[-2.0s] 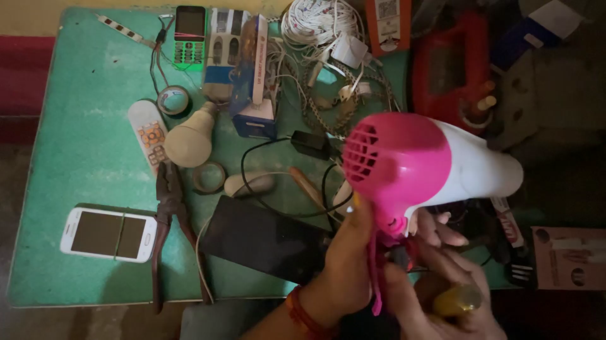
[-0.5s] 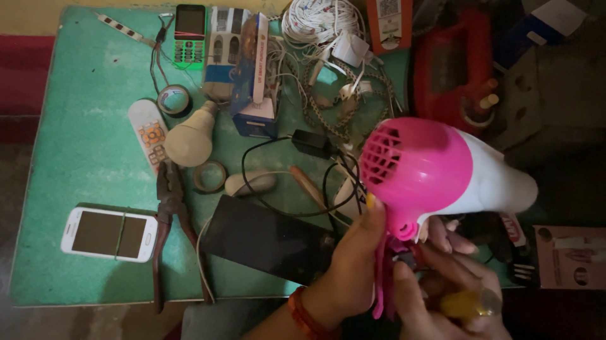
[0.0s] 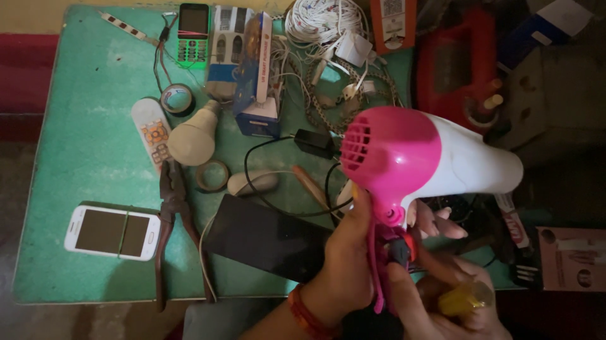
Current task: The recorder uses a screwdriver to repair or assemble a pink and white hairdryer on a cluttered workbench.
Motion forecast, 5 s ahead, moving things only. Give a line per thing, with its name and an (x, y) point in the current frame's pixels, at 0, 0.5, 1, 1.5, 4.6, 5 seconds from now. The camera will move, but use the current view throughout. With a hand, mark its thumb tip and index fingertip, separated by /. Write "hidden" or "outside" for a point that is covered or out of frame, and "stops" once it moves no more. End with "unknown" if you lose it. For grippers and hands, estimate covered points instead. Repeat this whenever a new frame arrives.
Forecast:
pink and white hairdryer: (421, 162) (425, 163) (424, 163) (425, 164) (357, 140) (356, 141)
left hand: (347, 181)/(409, 218) (353, 181)/(410, 230) (350, 180)/(413, 223) (350, 185)/(414, 219) (306, 166)/(355, 178) (307, 164)/(355, 177)
right hand: (396, 285)/(413, 249) (402, 284)/(412, 258) (405, 274)/(417, 256) (401, 277)/(431, 244) unknown

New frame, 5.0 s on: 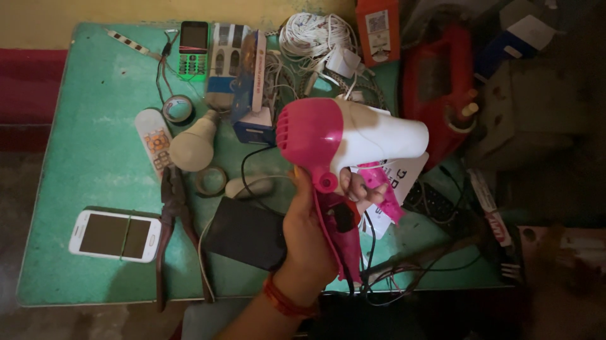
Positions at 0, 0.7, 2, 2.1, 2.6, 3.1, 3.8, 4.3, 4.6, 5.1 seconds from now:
pink and white hairdryer: (341, 142) (335, 138) (349, 143) (356, 143) (349, 143) (348, 143) (359, 148) (363, 151) (361, 151) (357, 151)
pink hairdryer handle cover: (382, 192) (382, 192) (463, 243) (444, 252) (375, 224) (368, 234) (370, 235) (371, 237) (370, 237) (376, 235)
left hand: (295, 164)/(340, 176) (292, 162)/(331, 175) (283, 166)/(350, 160) (295, 167)/(363, 173) (312, 174)/(368, 179) (321, 181)/(371, 183) (321, 184)/(381, 192) (322, 186)/(387, 192) (321, 190)/(383, 193) (321, 191)/(383, 191)

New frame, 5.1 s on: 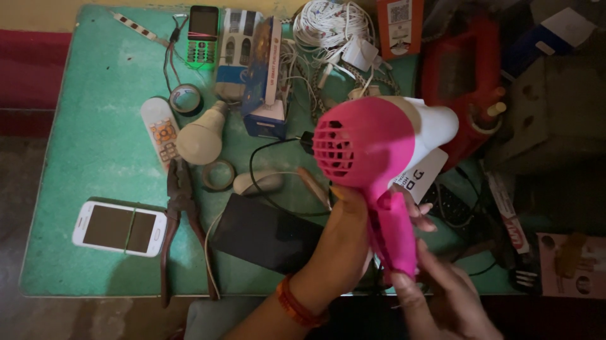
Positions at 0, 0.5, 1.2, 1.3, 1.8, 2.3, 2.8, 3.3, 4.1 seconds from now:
pink and white hairdryer: (379, 144) (373, 145) (378, 149) (379, 149) (385, 151) (385, 151) (382, 150) (377, 147) (392, 152)
pink hairdryer handle cover: (397, 233) (414, 234) (393, 228) (394, 228) (394, 226) (393, 228) (389, 226) (386, 232) (399, 240)
left hand: (339, 185)/(403, 187) (343, 181)/(403, 193) (354, 190)/(402, 188) (356, 190)/(404, 194) (360, 188)/(410, 205) (358, 187)/(409, 203) (409, 219)/(404, 179) (398, 210)/(396, 166) (356, 187)/(418, 208)
right hand: (400, 276)/(415, 243) (426, 271)/(427, 238) (394, 270)/(411, 240) (399, 265)/(410, 240) (392, 271)/(405, 234) (395, 271)/(404, 235) (398, 279)/(398, 236) (388, 275)/(405, 234) (392, 278)/(412, 231)

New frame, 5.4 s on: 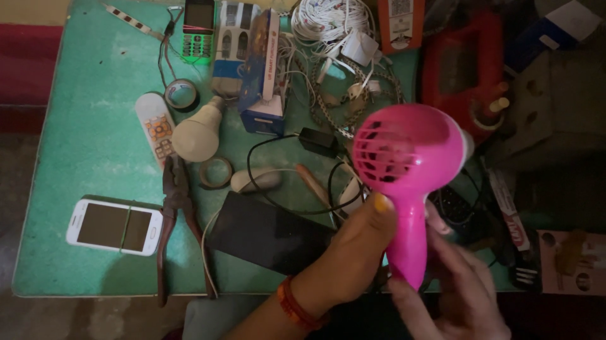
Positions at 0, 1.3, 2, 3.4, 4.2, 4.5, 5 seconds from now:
pink and white hairdryer: (410, 155) (438, 172) (456, 186) (437, 176) (445, 175) (450, 178) (449, 178)
pink hairdryer handle cover: (409, 245) (417, 252) (423, 262) stops
left hand: (379, 196)/(431, 214) (394, 207)/(440, 214) (412, 222)/(449, 216) (414, 230)/(448, 207) (411, 218)/(447, 213) (416, 222)/(452, 205) (410, 219)/(451, 208)
right hand: (398, 277)/(423, 233) (408, 270)/(430, 236) (413, 281)/(407, 262) (408, 270)/(432, 236) (413, 264)/(434, 232) (415, 266)/(439, 236) (414, 268)/(434, 236)

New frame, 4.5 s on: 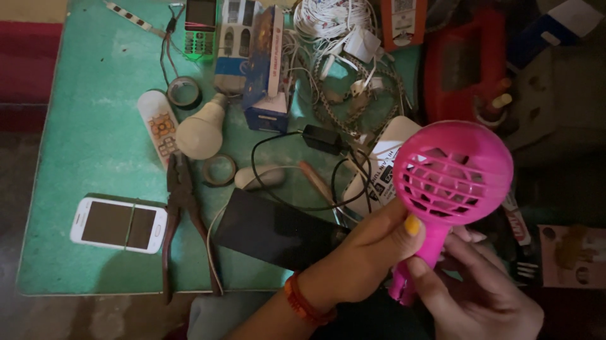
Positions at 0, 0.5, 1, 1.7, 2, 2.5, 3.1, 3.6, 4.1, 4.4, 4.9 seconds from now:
pink and white hairdryer: (453, 177) (451, 177) (396, 144) (396, 145) (402, 147) (413, 159) (441, 184) (445, 185) (409, 147) (410, 151) (415, 151)
pink hairdryer handle cover: (425, 256) (424, 257) (407, 230) (399, 236) (403, 239) (410, 243) (424, 264) (427, 264) (411, 239) (413, 242) (410, 245)
left hand: (421, 220)/(455, 203) (414, 217)/(454, 206) (381, 187)/(423, 187) (364, 185)/(401, 208) (369, 185)/(404, 209) (387, 204)/(411, 210) (409, 229)/(430, 213) (413, 228)/(437, 208) (381, 194)/(411, 198) (379, 202)/(414, 203) (372, 182)/(413, 198)
right hand: (417, 264)/(440, 234) (416, 265)/(435, 234) (405, 269)/(420, 233) (391, 284)/(406, 254) (399, 281)/(414, 251) (399, 266)/(431, 224) (413, 270)/(436, 244) (419, 265)/(438, 247) (418, 278)/(456, 235) (414, 280)/(439, 240) (402, 280)/(430, 237)

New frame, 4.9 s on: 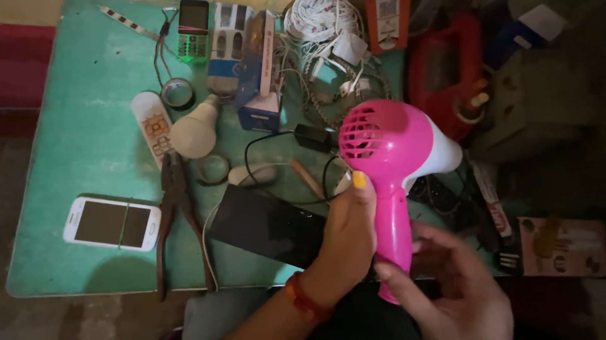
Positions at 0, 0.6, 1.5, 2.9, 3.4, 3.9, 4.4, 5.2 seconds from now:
pink and white hairdryer: (398, 148) (422, 176) (420, 191) (422, 186) (404, 171) (377, 167) stops
pink hairdryer handle cover: (396, 236) (405, 255) (401, 280) (405, 265) (396, 257) (388, 252) (391, 258) (389, 253)
left hand: (359, 177)/(397, 192) (390, 208)/(420, 210) (443, 248)/(397, 143) (408, 219)/(393, 162) (394, 200)/(380, 150) (378, 189)/(345, 152) (389, 192)/(360, 150) (375, 187)/(352, 153)
right hand: (389, 270)/(414, 229) (402, 250)/(420, 224) (398, 280)/(414, 250) (386, 271)/(413, 248) (387, 289)/(423, 232) (384, 292)/(404, 263) (395, 305)/(401, 270) (388, 300)/(408, 268)

